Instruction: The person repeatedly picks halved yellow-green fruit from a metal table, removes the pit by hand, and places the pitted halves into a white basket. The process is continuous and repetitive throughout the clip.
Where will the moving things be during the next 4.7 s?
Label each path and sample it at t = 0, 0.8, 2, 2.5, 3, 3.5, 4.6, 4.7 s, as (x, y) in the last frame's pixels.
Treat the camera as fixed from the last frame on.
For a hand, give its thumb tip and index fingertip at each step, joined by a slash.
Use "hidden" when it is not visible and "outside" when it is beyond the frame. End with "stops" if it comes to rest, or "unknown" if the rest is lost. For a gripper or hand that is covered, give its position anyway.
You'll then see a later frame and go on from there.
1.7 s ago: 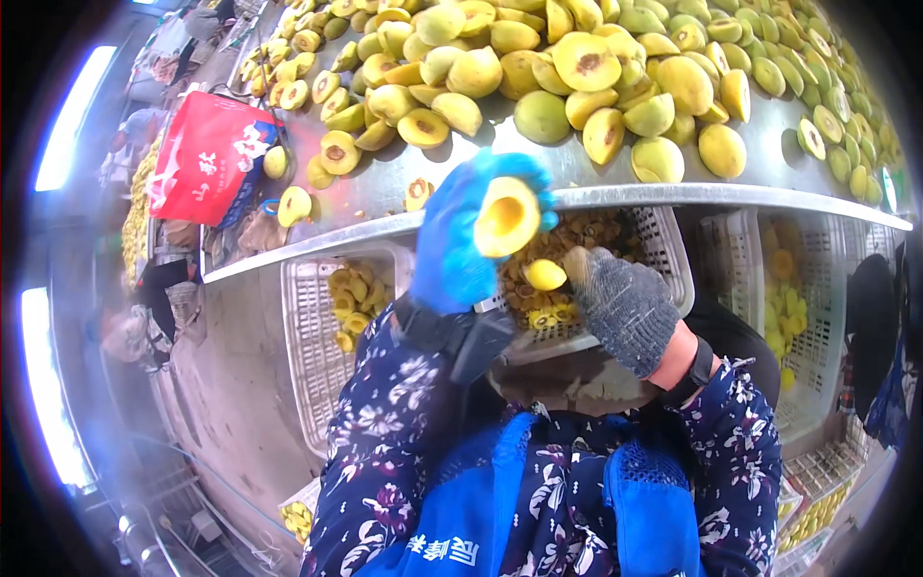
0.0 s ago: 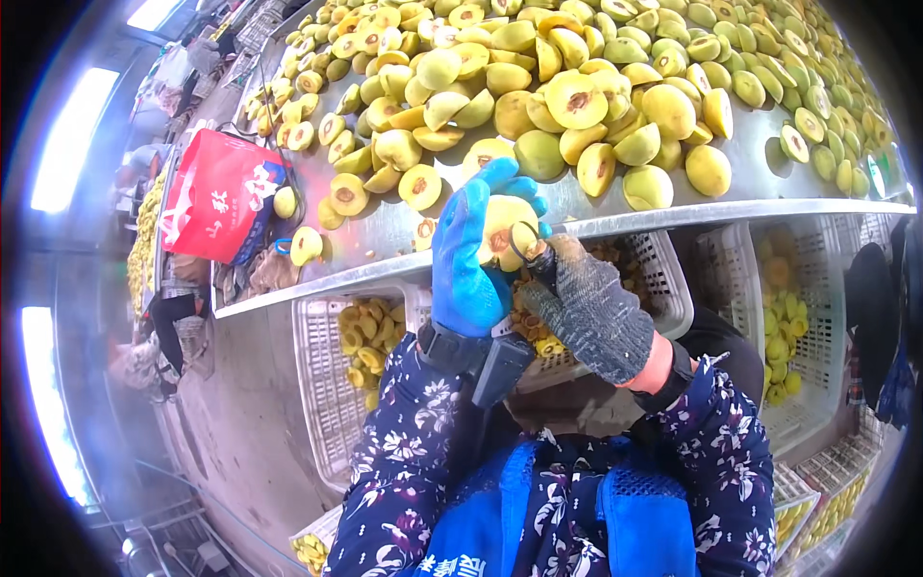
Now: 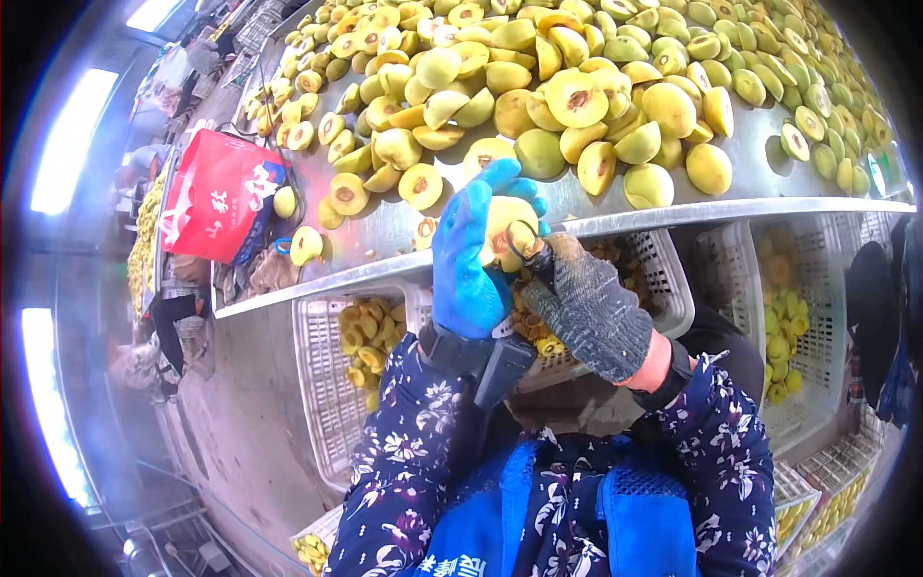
pitting knife with metal loop and black-wrapped handle: (535, 254) (505, 271) (513, 264) (518, 278) (507, 276) (570, 236) (562, 257) (557, 258)
yellow-green peach half: (506, 231) (502, 235) (510, 235) (518, 252) (502, 248) (508, 236) (498, 239) (499, 241)
left hand: (470, 191)/(510, 173) (482, 209)/(498, 192) (489, 203)/(509, 191) (512, 221)/(523, 208) (472, 209)/(504, 206) (477, 199)/(516, 182) (466, 193)/(523, 191) (470, 194)/(523, 193)
right hand: (525, 289)/(539, 255) (498, 287)/(501, 262) (509, 283)/(512, 253) (502, 303)/(506, 271) (501, 300)/(500, 261) (541, 285)/(556, 239) (544, 291)/(558, 231) (540, 294)/(553, 233)

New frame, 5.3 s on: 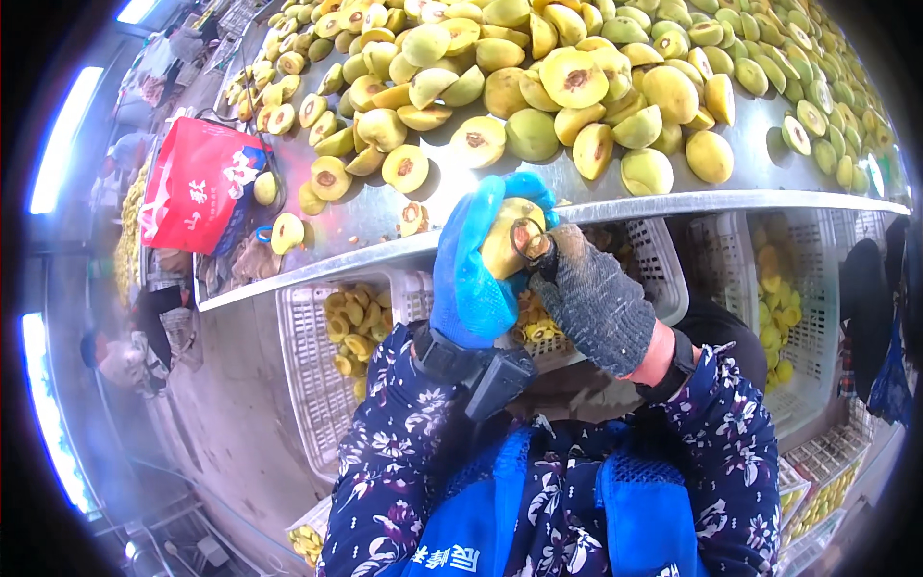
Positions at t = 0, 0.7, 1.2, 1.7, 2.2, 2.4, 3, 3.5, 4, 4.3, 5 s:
pitting knife with metal loop and black-wrapped handle: (539, 251) (524, 263) (534, 287) (538, 327) (549, 343) (556, 331) (574, 308) (543, 293) (540, 236) (542, 237) (526, 239)
yellow-green peach half: (511, 237) (516, 240) (504, 246) (521, 269) (526, 277) (525, 263) (317, 283) hidden hidden hidden hidden
golden yellow peach half: (405, 167) (405, 167) (405, 167) (405, 167) (405, 167) (405, 167) (405, 167) (412, 176) (474, 200) (511, 209) (524, 218)
left hand: (515, 209)/(535, 210) (521, 211)/(529, 194) (544, 245)/(544, 207) (560, 289)/(568, 258) (567, 299)/(577, 263) (567, 279)/(580, 243) (343, 265)/(322, 235) (417, 184)/(396, 160) (475, 199)/(468, 169) (484, 171)/(502, 158) (487, 175)/(524, 168)
right hand: (538, 276)/(545, 246) (517, 296)/(528, 259) (512, 330)/(509, 280) (514, 360)/(508, 319) (523, 376)/(511, 352) (533, 369)/(527, 340) (583, 305)/(577, 296) (568, 304)/(556, 288) (519, 275)/(528, 225) (528, 265)/(541, 230) (528, 261)/(531, 241)

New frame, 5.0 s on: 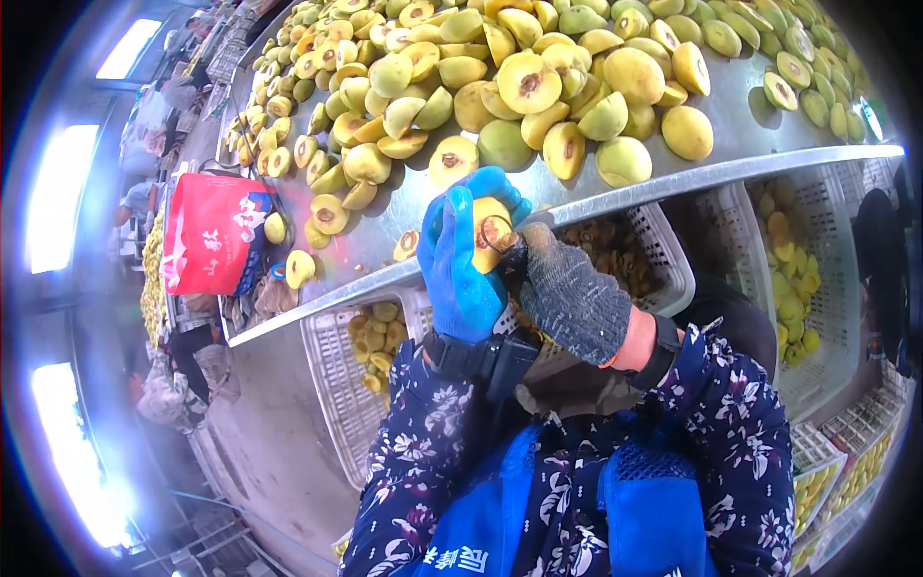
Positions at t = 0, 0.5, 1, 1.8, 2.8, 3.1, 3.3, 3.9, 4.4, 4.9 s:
pitting knife with metal loop and black-wrapped handle: (511, 248) (508, 273) (508, 287) (525, 311) (548, 292) (554, 303) (545, 290) (534, 231) (522, 235) (516, 250)
golden yellow peach half: (489, 234) (496, 249) (504, 261) (500, 271) (449, 272) hidden hidden hidden hidden hidden
yellow peach half: (453, 162) (453, 162) (453, 162) (453, 162) (453, 162) (453, 162) (453, 162) (462, 187) (493, 219) (495, 232)
left hand: (452, 198)/(492, 183) (454, 213)/(500, 199) (482, 234)/(516, 235) (472, 227)/(534, 234) (439, 248)/(456, 226) (354, 291)/(331, 269) (435, 189)/(416, 147) (477, 202)/(467, 152) (450, 192)/(487, 164) (500, 208)/(512, 212)
right hand: (514, 270)/(516, 249) (499, 300)/(504, 269) (499, 331)/(484, 297) (520, 361)/(509, 353) (572, 294)/(562, 279) (581, 299)/(574, 293) (569, 297)/(556, 282) (517, 275)/(528, 228) (516, 262)/(533, 239) (514, 272)/(519, 244)

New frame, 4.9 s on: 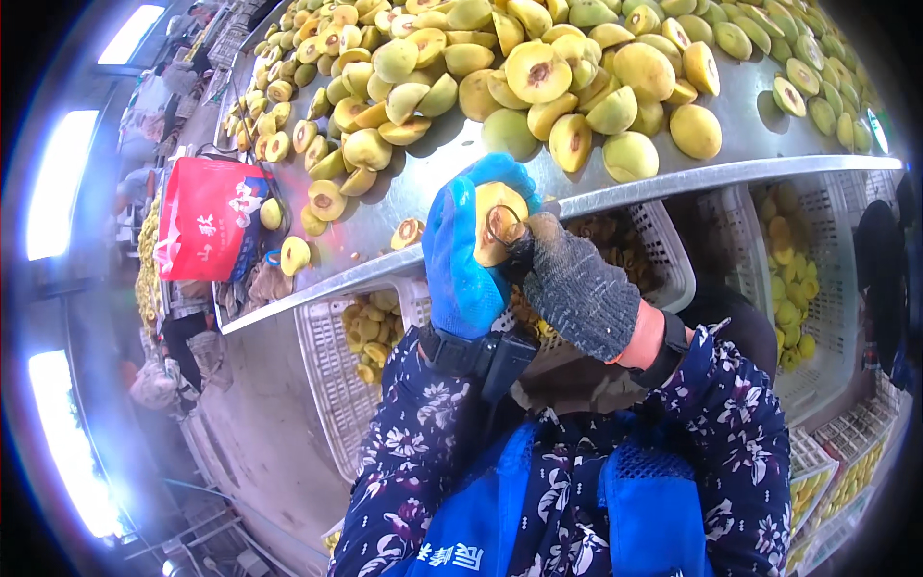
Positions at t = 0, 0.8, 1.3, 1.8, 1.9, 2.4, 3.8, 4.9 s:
pitting knife with metal loop and black-wrapped handle: (518, 242) (524, 290) (523, 308) (529, 320) (530, 315) (536, 319) (548, 299) (549, 221)
yellow peach half: (498, 222) (518, 252) (514, 263) (516, 272) (515, 264) (508, 241) hidden hidden
large green-skinned peach half: (509, 134) (509, 134) (509, 134) (509, 134) (509, 134) (509, 134) (499, 144) (522, 229)
left hand: (504, 198)/(516, 202) (505, 216)/(538, 214) (526, 245)/(550, 241) (506, 236)/(555, 236) (499, 222)/(550, 223) (484, 193)/(534, 185) (507, 158)/(480, 119) (500, 207)/(530, 186)
right hand: (515, 264)/(521, 236) (511, 323)/(508, 272) (505, 348)/(504, 317) (518, 372)/(508, 363) (514, 369)/(507, 352) (525, 373)/(523, 340) (569, 311)/(566, 290) (540, 221)/(536, 178)

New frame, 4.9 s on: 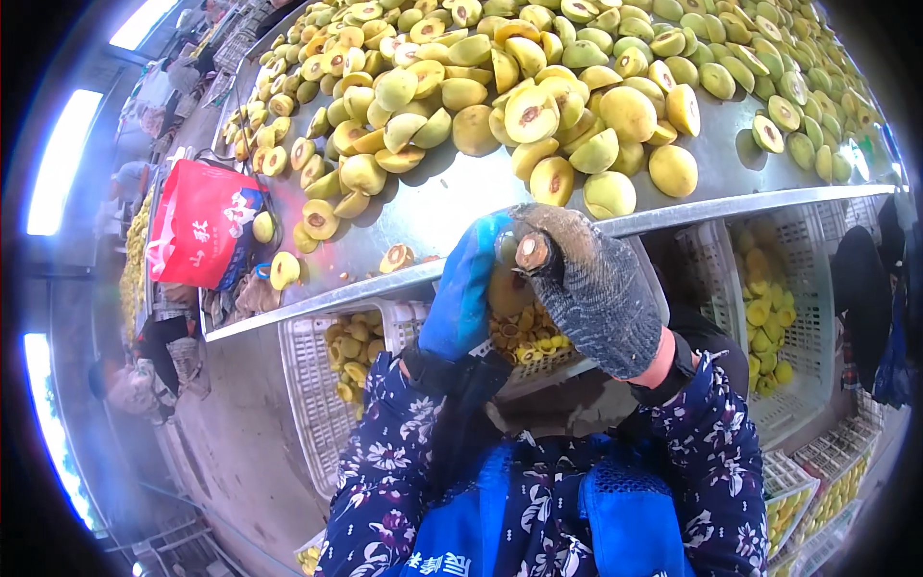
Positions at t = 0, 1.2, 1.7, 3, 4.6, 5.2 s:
pitting knife with metal loop and black-wrapped handle: (531, 254) (516, 272) (505, 295) (518, 358) (529, 351) (547, 424)
large green-skinned peach half: (505, 260) (487, 268) (487, 281) (499, 307) (505, 302) (509, 374)
left hand: (485, 239)/(514, 220) (443, 224)/(498, 215) (478, 249)/(495, 238) (532, 328)/(540, 284) (540, 310)/(537, 255) (542, 404)/(574, 339)
right hand: (522, 254)/(520, 214) (520, 296)/(523, 268) (501, 324)/(507, 287) (499, 381)/(492, 332) (512, 379)/(508, 356) (530, 462)/(504, 435)

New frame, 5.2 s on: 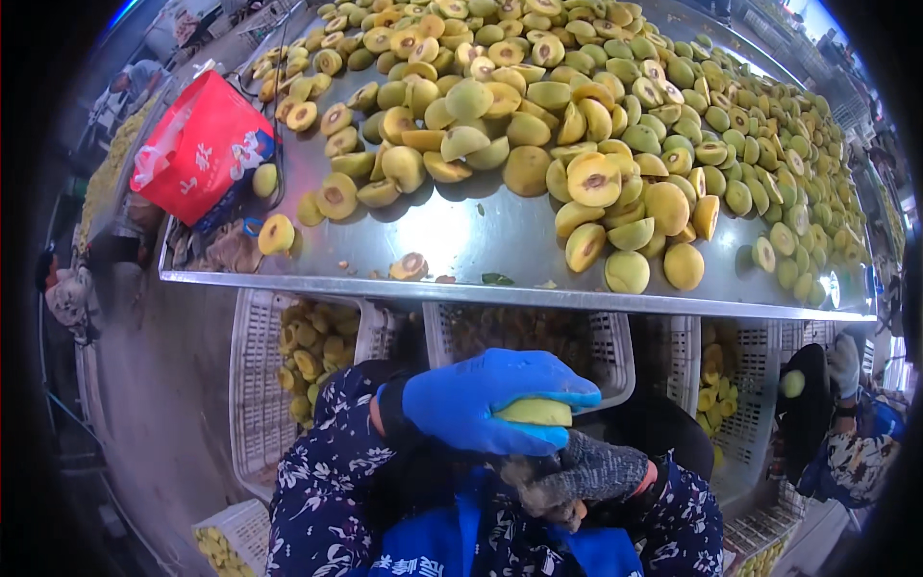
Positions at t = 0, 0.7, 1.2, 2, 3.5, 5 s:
pitting knife with metal loop and black-wrapped handle: (542, 464) (548, 466) (544, 434) (531, 377) (572, 301) (517, 338)
large green-skinned peach half: (534, 414) (533, 402) (543, 360) (303, 314) hidden hidden
oval yellow peach half: (584, 247) (584, 247) (584, 247) (584, 247) (569, 298) (537, 319)
left hand: (553, 445)/(595, 392) (562, 443)/(599, 381) (564, 384)/(598, 337) (297, 291)/(292, 262) (563, 268)/(573, 258) (518, 260)/(546, 288)
right hand: (526, 498)/(493, 469) (548, 520)/(518, 490) (543, 494)/(521, 463) (545, 389)/(538, 375) (538, 321)/(552, 289) (502, 364)/(518, 338)

